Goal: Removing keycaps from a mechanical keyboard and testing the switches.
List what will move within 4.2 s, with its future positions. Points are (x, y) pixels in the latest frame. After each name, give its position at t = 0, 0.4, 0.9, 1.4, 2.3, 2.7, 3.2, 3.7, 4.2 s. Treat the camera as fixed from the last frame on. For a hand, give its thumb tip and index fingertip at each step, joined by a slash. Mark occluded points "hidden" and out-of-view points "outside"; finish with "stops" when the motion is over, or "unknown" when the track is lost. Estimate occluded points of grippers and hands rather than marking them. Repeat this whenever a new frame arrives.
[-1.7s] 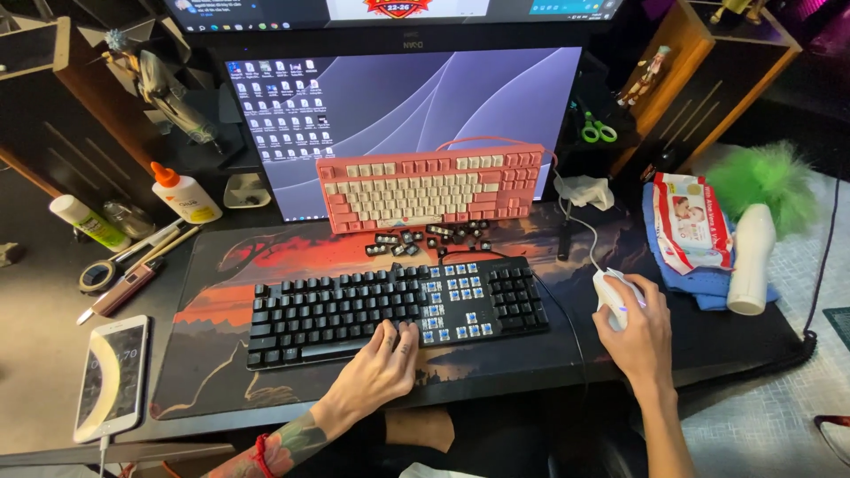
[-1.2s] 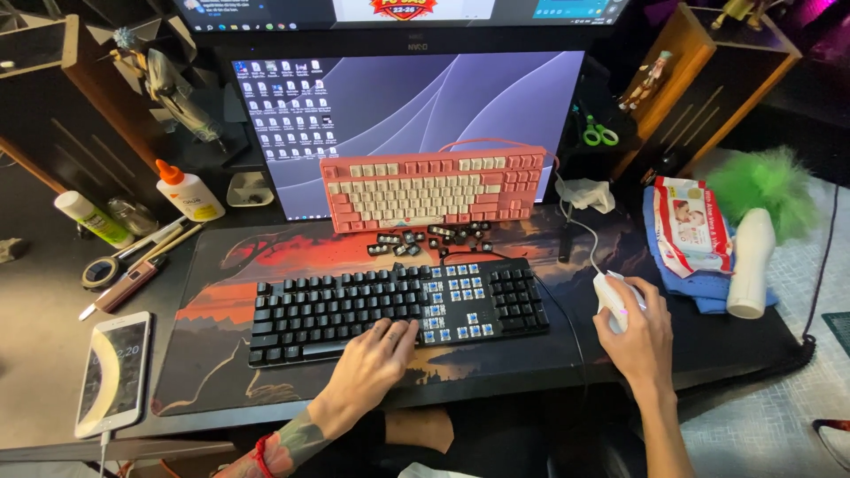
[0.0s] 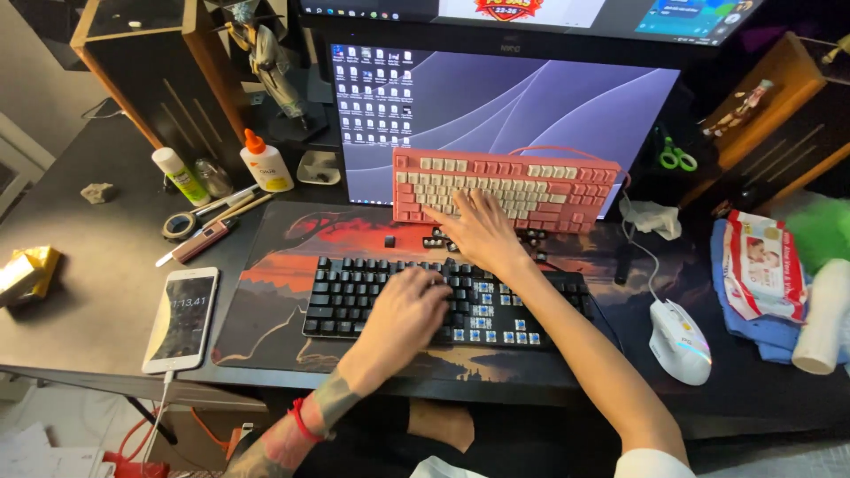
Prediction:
white wired mouse: (679, 341) (679, 341) (670, 326) (673, 326) (669, 326) (668, 329) (670, 324) (675, 335) (675, 335)
left hand: (443, 303)/(448, 293) (456, 338)/(458, 310) (457, 334)/(460, 313) (438, 335)/(459, 319) (439, 330)/(462, 318) (442, 330)/(466, 316) (458, 316)/(465, 302) (435, 239)/(445, 224) (454, 295)/(443, 267)
right hand: (441, 223)/(426, 205) (527, 247)/(527, 217) (648, 327)/(668, 289) (658, 336)/(664, 305) (653, 337)/(662, 303) (654, 339)/(659, 307) (656, 334)/(664, 300) (574, 292)/(563, 286) (527, 262)/(544, 284)

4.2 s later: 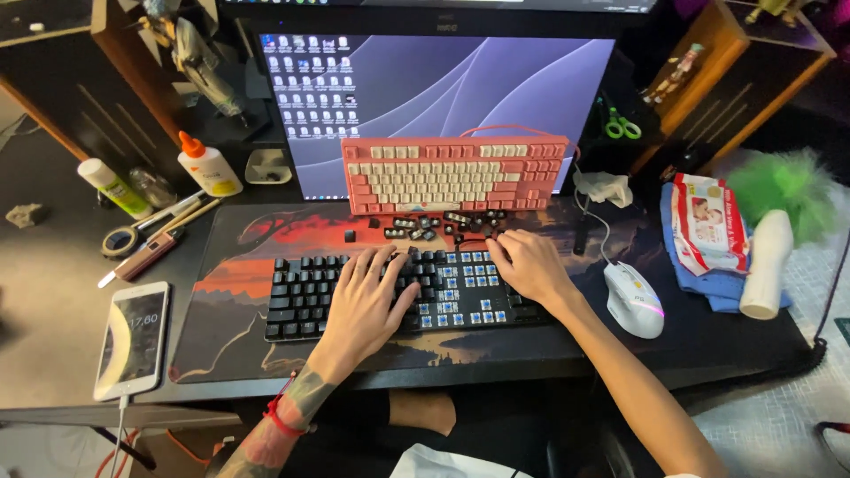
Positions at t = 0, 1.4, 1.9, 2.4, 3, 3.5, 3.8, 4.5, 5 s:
left hand: (417, 285)/(405, 258) (365, 294)/(363, 286) (315, 286)/(314, 278) (178, 339)/(77, 324) (167, 337)/(87, 314) (373, 313)/(349, 270) (420, 339)/(399, 266) (413, 301)/(400, 272) (412, 305)/(400, 273)
right hand: (489, 245)/(507, 264) (497, 242)/(521, 263) (500, 238)/(521, 266) (497, 240)/(522, 253) (496, 213)/(490, 209) (509, 243)/(528, 265) (508, 237)/(530, 265) (493, 219)/(522, 239) (516, 231)/(538, 259)

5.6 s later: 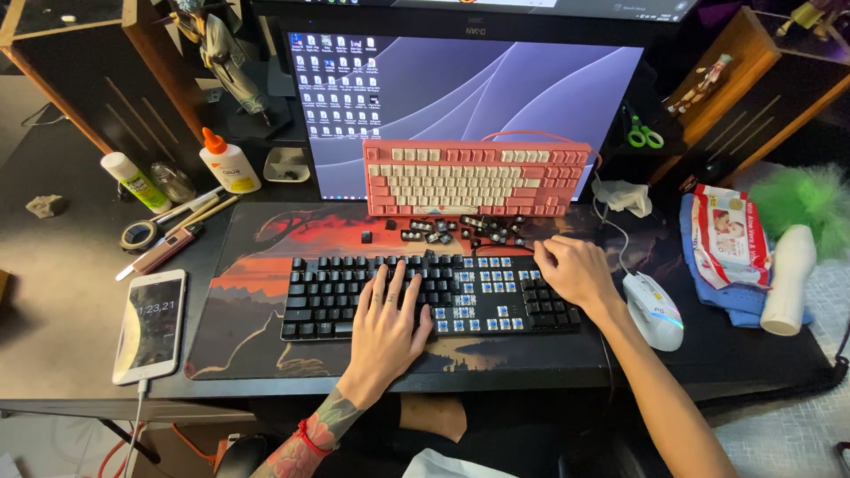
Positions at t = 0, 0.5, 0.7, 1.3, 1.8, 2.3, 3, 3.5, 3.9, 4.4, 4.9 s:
white wired mouse: (652, 311) (652, 311) (652, 311) (652, 311) (652, 311) (652, 311) (643, 311) (637, 316) (636, 315) (638, 315) (642, 311)
left hand: (424, 306)/(419, 278) (425, 306)/(418, 279) (423, 307)/(418, 278) (425, 307)/(417, 277) (424, 306)/(418, 278) (422, 306)/(415, 278) (450, 270)/(440, 255) (458, 273)/(441, 257) (456, 262)/(441, 253) (419, 238)/(418, 200) (449, 259)/(436, 258)
right hand: (537, 244)/(556, 272) (523, 233)/(549, 252) (490, 224)/(491, 218) (414, 237)/(432, 253) (406, 246)/(432, 260) (442, 225)/(451, 221) (632, 316)/(630, 286) (626, 320)/(623, 294) (626, 319)/(622, 294) (629, 323)/(627, 290) (630, 321)/(632, 291)

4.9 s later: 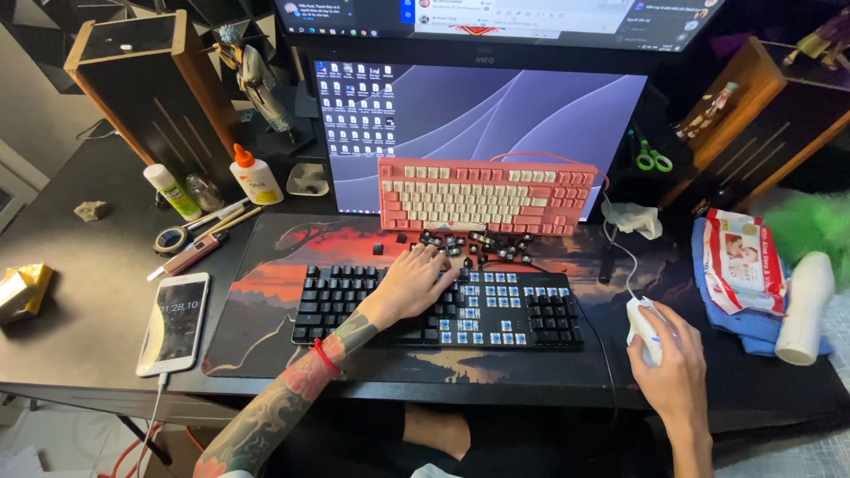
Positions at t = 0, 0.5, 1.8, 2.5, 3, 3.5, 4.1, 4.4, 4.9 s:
left hand: (457, 272)/(446, 271) (449, 276)/(439, 263) (446, 233)/(427, 197) (453, 236)/(437, 202) (447, 243)/(429, 213) (447, 242)/(428, 214) (446, 246)/(430, 216) (448, 248)/(434, 220) (450, 245)/(431, 213)
right hand: (638, 341)/(640, 310) (637, 343)/(640, 309) (461, 232)/(459, 199) (463, 240)/(466, 231) (462, 242)/(463, 232) (462, 235)/(466, 225) (460, 236)/(463, 228) (470, 242)/(472, 233) (473, 242)/(472, 229)

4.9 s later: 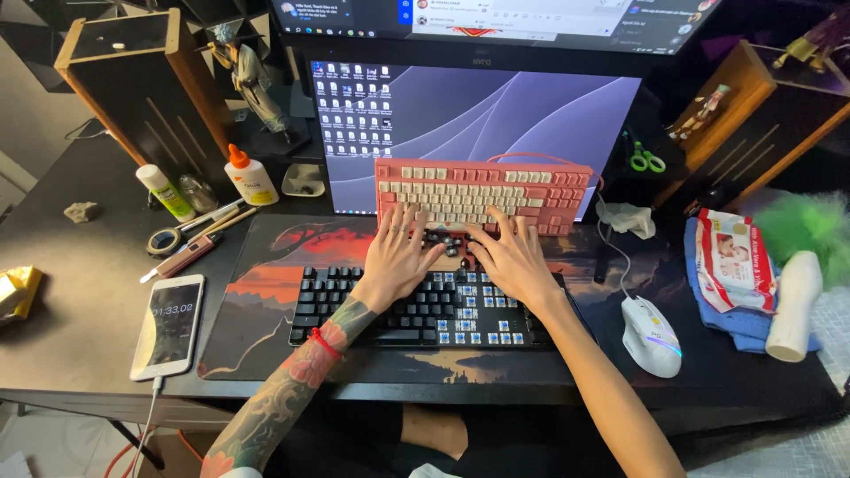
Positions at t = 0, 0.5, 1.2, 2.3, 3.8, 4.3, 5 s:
left hand: (447, 248)/(427, 215) (449, 252)/(429, 218) (446, 251)/(428, 220) (447, 283)/(435, 251) (438, 259)/(424, 264) (440, 239)/(424, 244) (474, 262)/(452, 270)
right hand: (470, 244)/(468, 231) (461, 235)/(458, 213) (464, 244)/(461, 225) (478, 245)/(478, 228) (626, 329)/(642, 295) (626, 332)/(636, 296) (624, 333)/(635, 301)

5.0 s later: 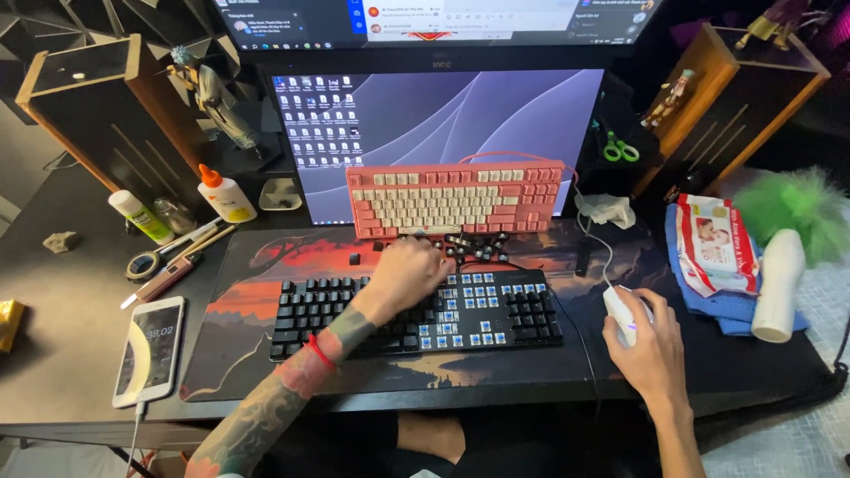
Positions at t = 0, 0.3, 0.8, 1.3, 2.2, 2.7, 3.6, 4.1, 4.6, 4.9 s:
white wired mouse: (626, 316) (627, 316) (626, 315) (632, 315) (641, 313) stops
left hand: (454, 263)/(433, 273) (461, 264)/(442, 271) (462, 268)/(443, 273) (400, 245)/(390, 228) (392, 292)/(389, 277) (394, 289)/(388, 278) (405, 295)/(403, 284) (379, 293)/(378, 278) (387, 292)/(378, 278) (385, 285)/(372, 280)

